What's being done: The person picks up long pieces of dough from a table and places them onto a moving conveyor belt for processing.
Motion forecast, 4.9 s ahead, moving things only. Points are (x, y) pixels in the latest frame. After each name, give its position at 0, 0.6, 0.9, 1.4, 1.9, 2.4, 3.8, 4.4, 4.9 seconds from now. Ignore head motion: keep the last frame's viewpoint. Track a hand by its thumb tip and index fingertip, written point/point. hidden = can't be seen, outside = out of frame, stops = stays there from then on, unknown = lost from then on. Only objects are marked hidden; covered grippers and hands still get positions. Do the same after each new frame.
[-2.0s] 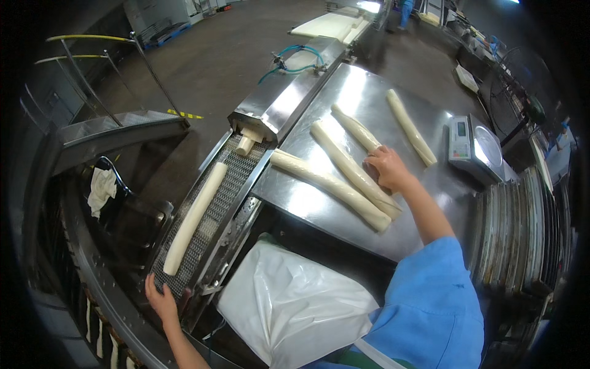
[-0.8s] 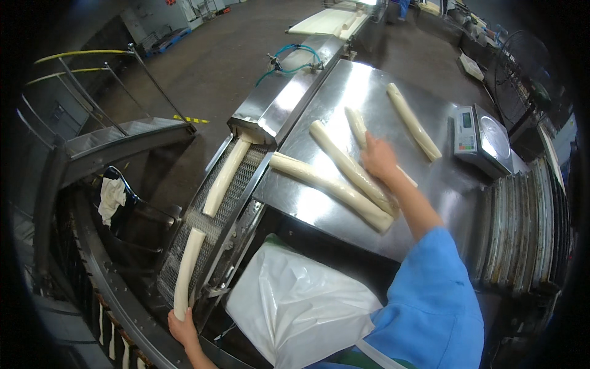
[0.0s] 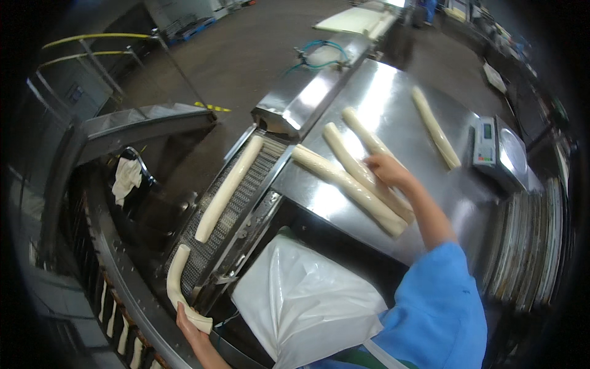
long dough roll: (363, 174) (373, 173) (373, 173) (373, 173) (374, 163) (384, 156) stops
long dough roll: (351, 187) (351, 187) (351, 187) (351, 187) (362, 170) (369, 175) (365, 165) (376, 153) (376, 153)
long dough roll: (176, 293) (187, 273) (303, 259) (353, 201) (354, 181) (366, 194) (354, 172) (358, 168) (363, 170)
long dough roll: (229, 187) (229, 187) (229, 187) (194, 242) (184, 253) (269, 262) (334, 179) (349, 179) (352, 176)
long dough roll: hidden (237, 169) (237, 169) (237, 169) (237, 169) (237, 169) (206, 245) (197, 265) (252, 253)
left hand: (177, 301)/(184, 300) (194, 277)/(201, 260) (277, 277)/(322, 255) (190, 266)/(174, 255) (181, 282)/(173, 284) (259, 275)/(282, 259) (203, 268)/(189, 257) (197, 299)/(185, 296) (284, 290)/(285, 258)
right hand: (376, 172)/(365, 164) (438, 151)/(433, 135) (306, 257)/(301, 221) (367, 228)/(367, 205) (363, 193)/(366, 172) (292, 263)/(287, 230) (321, 173)/(327, 147) (378, 229)/(383, 182) (304, 260)/(290, 225)

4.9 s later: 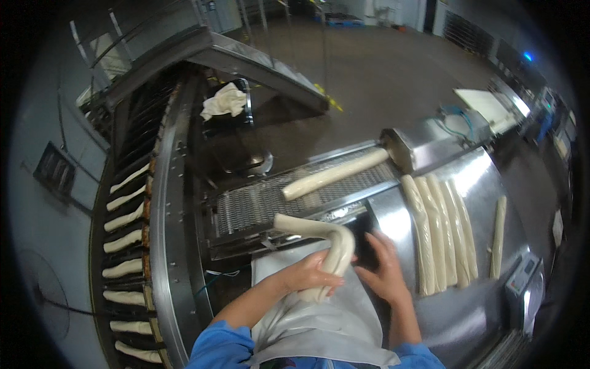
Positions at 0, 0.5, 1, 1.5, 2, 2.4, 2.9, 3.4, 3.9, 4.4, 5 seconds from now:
long dough roll: (436, 232) (436, 232) (443, 228) (450, 231) stops
long dough roll: (423, 234) (423, 234) (430, 223) (436, 228) (440, 231) stops
long dough roll: (337, 238) (419, 234) (420, 229) (425, 232) (428, 241) (428, 241) (428, 241) (428, 241) (428, 239) (431, 234) (449, 234)
long dough roll: (335, 173) (317, 179) (291, 193) (272, 208) (334, 240) (404, 247) (406, 247) (406, 247) (409, 244) (416, 236) (438, 240)
long dough roll: hidden (380, 171) (380, 171) (380, 171) (380, 171) (380, 171) (320, 174) (302, 183) (276, 194) (247, 212) (471, 268)
left hand: (344, 283)/(354, 259) (300, 205)/(292, 181) (279, 214)/(275, 196) (242, 234)/(234, 220) (337, 283)/(344, 265) (345, 196)/(352, 189) (273, 198)/(267, 182) (265, 209)/(259, 194) (248, 217)/(239, 202) (240, 224)/(243, 225) (371, 311)/(392, 279)
right hand: (360, 271)/(371, 237) (420, 267)/(431, 251) (417, 239)/(429, 220) (426, 282)/(452, 254) (362, 270)/(381, 239) (415, 269)/(430, 254) (486, 251)/(486, 245) (486, 252)/(488, 251) (411, 249)/(432, 227) (411, 250)/(429, 232) (463, 262)/(467, 247)

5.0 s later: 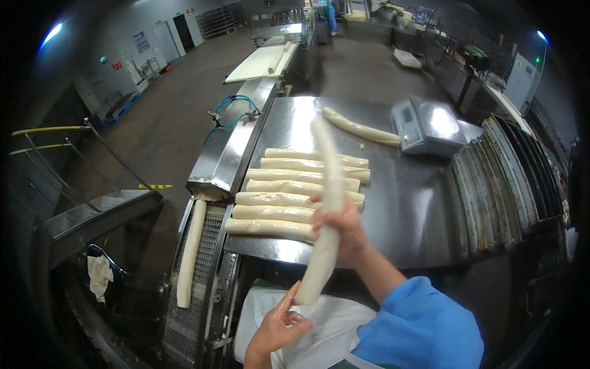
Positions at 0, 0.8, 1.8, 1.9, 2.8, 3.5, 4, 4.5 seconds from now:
long dough roll: (333, 214) (397, 198) (397, 198) (397, 198) (397, 198) (397, 198) (416, 199) (418, 201)
long dough roll: (190, 253) (179, 287) (183, 333) (191, 331) (383, 189) (378, 198) (403, 196) (407, 203)
long dough roll: hidden (144, 270) (144, 270) (144, 270) (144, 270) (201, 277) (192, 309) (240, 305)
left hand: (310, 320)/(296, 284) (194, 316)/(184, 313) (221, 348)/(220, 348) (240, 333)/(235, 331) (187, 288)/(173, 281) (197, 320)/(185, 318) (195, 349)/(184, 349) (247, 327)/(239, 313)
right hand: (323, 216)/(318, 198) (322, 238)/(317, 202) (294, 297)/(278, 272) (266, 318)/(257, 302) (357, 231)/(370, 205) (298, 231)/(303, 201) (378, 206)/(393, 189) (250, 297)/(242, 307)

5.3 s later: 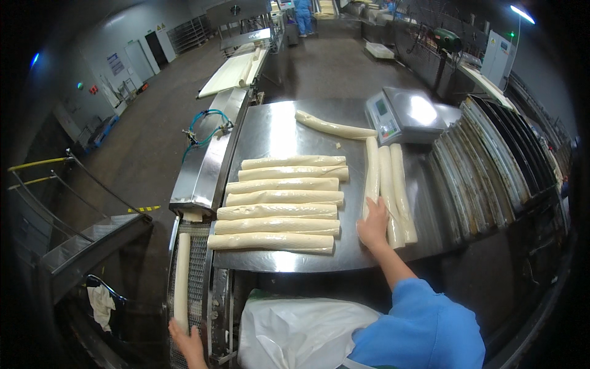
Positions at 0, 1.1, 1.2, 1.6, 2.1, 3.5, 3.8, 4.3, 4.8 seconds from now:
long dough roll: (182, 284) (262, 309) (273, 284) (357, 209) (359, 198) stops
long dough roll: (193, 217) (193, 217) (193, 217) (193, 217) (193, 217) (194, 324) (228, 321) (332, 186) (353, 200)
left hand: (193, 329)/(171, 319) (285, 343)/(272, 324) (294, 344)/(279, 315) (280, 338)/(264, 317) (278, 333)/(265, 320) (210, 360)/(198, 361) (256, 339)/(242, 322) (287, 332)/(278, 309) (220, 326)/(207, 316)
right hand: (363, 221)/(369, 198) (241, 295)/(233, 293) (259, 284)/(249, 271) (356, 203)/(372, 178) (286, 250)/(279, 220) (290, 289)/(279, 270) (243, 311)/(238, 320) (325, 205)/(333, 175) (349, 215)/(357, 191)

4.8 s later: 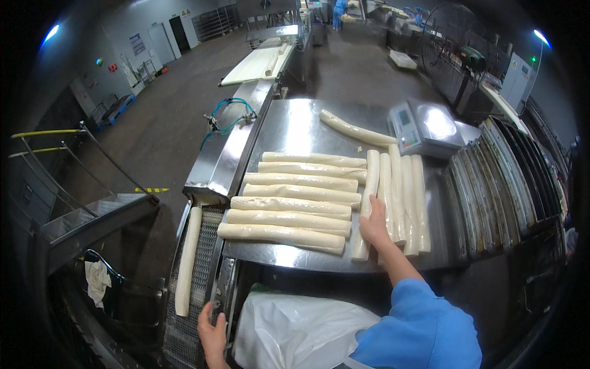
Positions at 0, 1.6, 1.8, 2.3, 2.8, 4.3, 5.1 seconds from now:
long dough roll: (369, 205) (391, 201) stops
long dough roll: (187, 261) (233, 302) (307, 288) (373, 190) (380, 192) stops
long dough roll: hidden (197, 247) (197, 247) (197, 247) (183, 273) (186, 339) (370, 196)
left hand: (221, 316)/(209, 304) (257, 317)/(250, 305) (326, 330)/(307, 297) (270, 313)/(262, 296) (201, 314)/(186, 305) (220, 353)/(214, 350) (292, 325)/(284, 303)
right hand: (363, 219)/(374, 196) (264, 280)/(253, 282) (289, 257)/(277, 220) (371, 198)/(374, 177) (345, 225)/(349, 201) (289, 280)/(284, 258) (364, 196)/(370, 170)

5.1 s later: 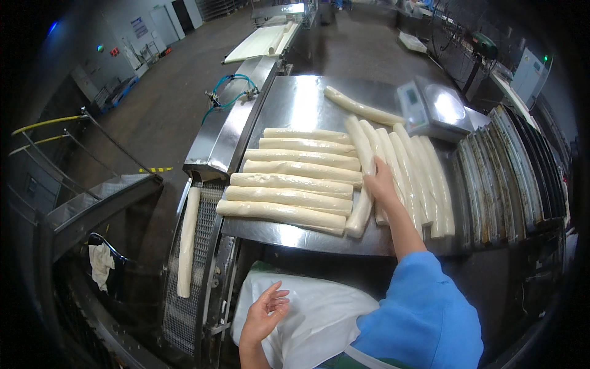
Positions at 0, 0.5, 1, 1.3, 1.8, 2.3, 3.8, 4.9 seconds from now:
long dough roll: (187, 242) (187, 242) (174, 282) (175, 298) (177, 331) (295, 253) (393, 143) (411, 141)
long dough roll: hidden (174, 232) (174, 232) (174, 232) (174, 232) (174, 232) (174, 308) (368, 182)
left hand: (286, 308)/(279, 285) (255, 302)/(248, 288) (186, 317)/(169, 308) (189, 330)/(172, 324) (190, 342)/(186, 342) (309, 321)/(296, 289) (189, 332)/(175, 330) (263, 231)/(279, 207)
right hand: (362, 176)/(369, 149) (355, 144)/(354, 137) (366, 158)/(367, 139) (371, 173)/(374, 151) (334, 240)/(325, 216) (288, 243)/(276, 201) (370, 168)/(373, 156) (405, 192)/(401, 178)

